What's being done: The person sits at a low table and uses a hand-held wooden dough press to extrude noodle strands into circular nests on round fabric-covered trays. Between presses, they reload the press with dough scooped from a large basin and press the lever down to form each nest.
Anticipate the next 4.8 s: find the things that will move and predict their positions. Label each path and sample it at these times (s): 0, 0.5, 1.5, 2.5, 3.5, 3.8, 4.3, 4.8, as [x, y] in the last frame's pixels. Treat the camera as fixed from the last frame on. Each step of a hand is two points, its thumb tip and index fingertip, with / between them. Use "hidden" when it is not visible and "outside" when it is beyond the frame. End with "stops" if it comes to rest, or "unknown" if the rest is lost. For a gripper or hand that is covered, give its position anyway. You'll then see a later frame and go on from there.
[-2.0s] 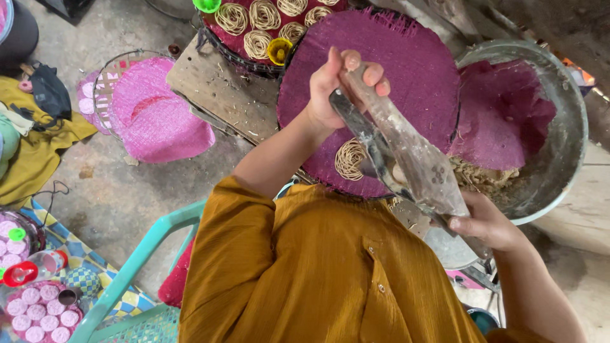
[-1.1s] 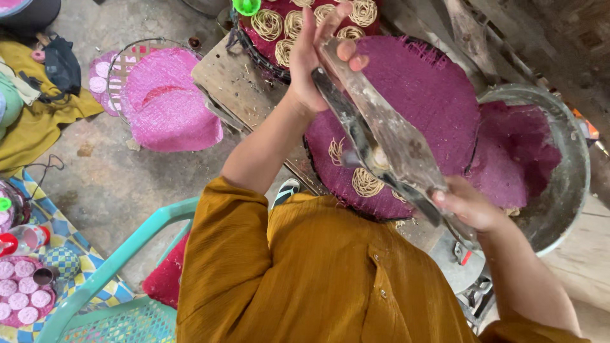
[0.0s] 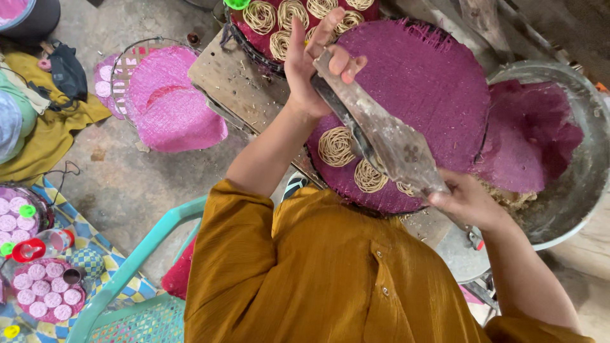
wooden press plunger half: [391, 141] [433, 104] [414, 109] [523, 125] outside [595, 203] outside [599, 185]
wooden press half with metal barrel: [360, 138] [405, 116] [381, 106] [494, 125] [507, 169] [540, 148] [523, 133] [514, 135]
wooden-handled dough spatula: hidden hidden hidden hidden [509, 234] [509, 234] [501, 244] [508, 233]
left hand: [290, 19]/[341, 9] outside outside [476, 146]/[467, 130] [502, 189]/[543, 166] [561, 185]/[600, 165] [540, 170]/[567, 144] [530, 172]/[559, 145]
right hand: [432, 199]/[425, 181] [475, 156]/[448, 172] [453, 161]/[444, 166] [528, 173]/[500, 169] outside [525, 216]/[549, 199] [487, 225]/[482, 212] [466, 203]/[456, 180]

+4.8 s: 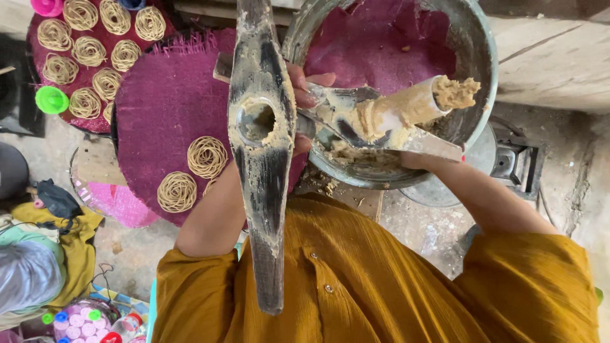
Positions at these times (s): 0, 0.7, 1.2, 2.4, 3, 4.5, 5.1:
wooden press plunger half: [383, 119] [383, 118] [389, 121] [385, 133] [373, 143] [364, 177] [367, 159]
wooden press half with metal barrel: [259, 124] [269, 117] [281, 118] [278, 129] [265, 138] [342, 148] [348, 119]
wooden-handled dough spatula: [441, 155] [448, 133] [454, 129] hidden [454, 152] [456, 161] [436, 215]
left hand: [314, 141]/[308, 106] [322, 137]/[311, 97] [336, 141]/[328, 103] [333, 153]/[329, 113] [321, 158]/[315, 115] [340, 151]/[346, 126] [332, 125]/[337, 96]
right hand: [390, 145]/[369, 127] [389, 132]/[373, 115] [381, 132]/[369, 119] [389, 161]/[390, 160] [414, 138]/[412, 114] [490, 183]/[480, 156] [405, 185]/[384, 159]

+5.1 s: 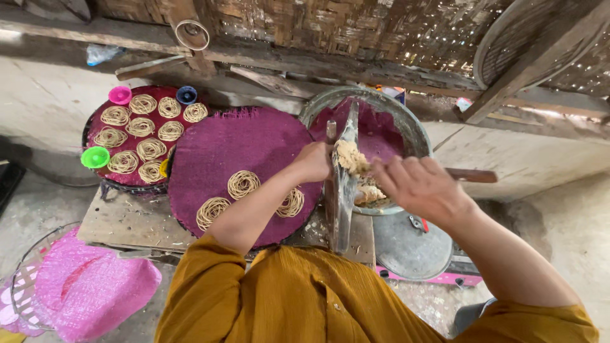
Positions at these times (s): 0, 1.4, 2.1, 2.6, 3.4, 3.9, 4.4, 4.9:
wooden press plunger half: [362, 194] [373, 169] [371, 194] [336, 150] [344, 143] [316, 146] [344, 117] [306, 132]
wooden press half with metal barrel: [345, 167] [358, 133] [367, 142] [276, 97] [290, 160] [295, 159] [309, 162] [295, 158]
wooden-handled dough spatula: [424, 173] [418, 160] [416, 158] [429, 195] [374, 194] stops
left hand: [335, 170]/[336, 152] [360, 135]/[353, 126] [367, 141]/[359, 135] [296, 116]/[306, 100] [300, 179]/[303, 153] [308, 176]/[304, 147] [265, 116]/[264, 28] [208, 78]/[234, 79]
right hand: [400, 173]/[385, 155] [422, 166]/[430, 156] [411, 160]/[421, 151] [419, 189]/[430, 179] [345, 195]/[368, 142] [335, 200]/[333, 143] [404, 158]/[345, 190] [355, 158]/[337, 162]

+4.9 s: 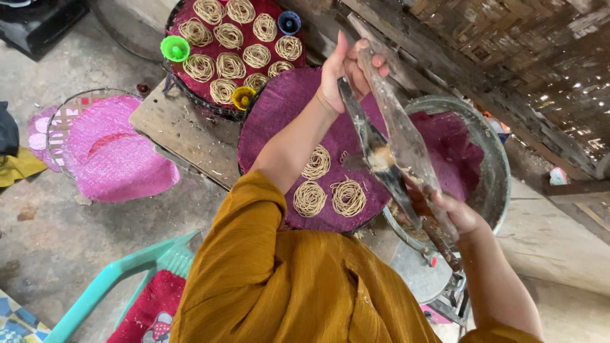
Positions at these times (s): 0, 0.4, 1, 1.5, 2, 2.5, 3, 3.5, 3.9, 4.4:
wooden press plunger half: [405, 141] [406, 146] [397, 161] [433, 158] [432, 165] [424, 169] [413, 192] [429, 128] [418, 122] [415, 116]
wooden press half with metal barrel: [377, 160] [376, 158] [371, 166] [400, 162] [402, 169] [393, 167] [388, 186] [406, 140] [397, 128] [393, 120]
left hand: [340, 30]/[367, 46] [330, 25]/[359, 44] [329, 51]/[352, 67] [380, 32]/[419, 44] [374, 48]/[418, 55] [360, 40]/[403, 48] [368, 75]/[405, 86] [386, 2]/[422, 13] outside outside
right hand: [439, 195]/[408, 179] [439, 211]/[420, 201] [422, 221]/[409, 207] [459, 225]/[440, 206] [455, 228]/[438, 219] [446, 230]/[441, 217] [436, 248]/[425, 239] [455, 176]/[431, 187] [446, 158]/[432, 168] [445, 162]/[442, 155]

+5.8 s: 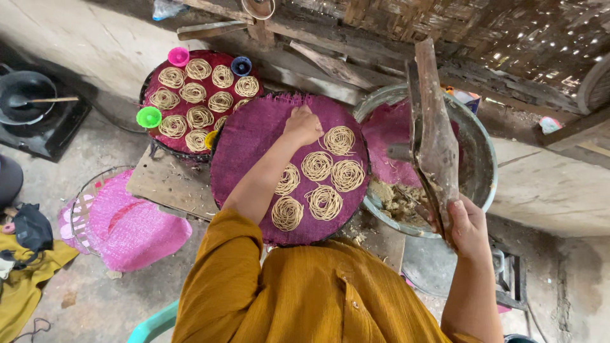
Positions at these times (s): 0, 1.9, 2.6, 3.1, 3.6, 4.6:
wooden press plunger half: [437, 143] hidden [233, 169] [214, 175] [212, 168] [362, 137]
wooden press half with metal barrel: [415, 151] [339, 174] [126, 227] [117, 236] [112, 221] [270, 152]
left hand: [328, 133]/[323, 130] [357, 192]/[362, 166] [142, 213]/[132, 196] [130, 225]/[120, 211] [127, 202]/[115, 185] [291, 133]/[286, 118]

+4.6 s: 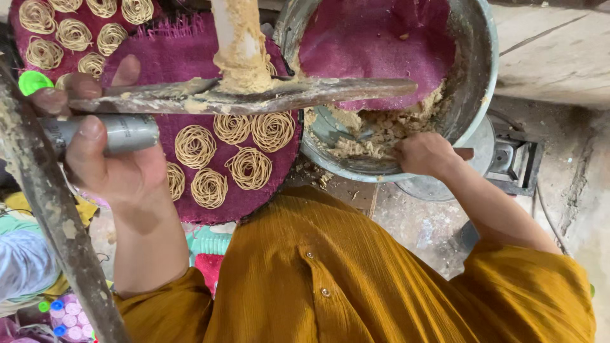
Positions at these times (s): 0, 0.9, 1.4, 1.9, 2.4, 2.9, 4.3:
wooden press plunger half: [243, 88] [279, 181] [310, 182] [324, 151] [333, 163] [332, 165] [353, 144]
wooden press half with metal barrel: [48, 181] [138, 126] [349, 140] [332, 80] [360, 105] [337, 84] [360, 76]
wooden-handled dough spatula: [419, 151] [498, 141] [512, 217] [465, 307] [402, 286] outside [426, 209]
left hand: [94, 126]/[61, 108] [191, 149]/[194, 113] [326, 136]/[339, 106] [324, 91]/[323, 65] [349, 112]/[353, 83] [334, 91]/[331, 65] [342, 73]/[346, 41]
right hand: [395, 155]/[406, 161] [523, 165]/[517, 144] [504, 181]/[516, 130] [479, 179]/[479, 158] [428, 171]/[465, 152] [508, 190]/[532, 192] [445, 151]/[466, 137]

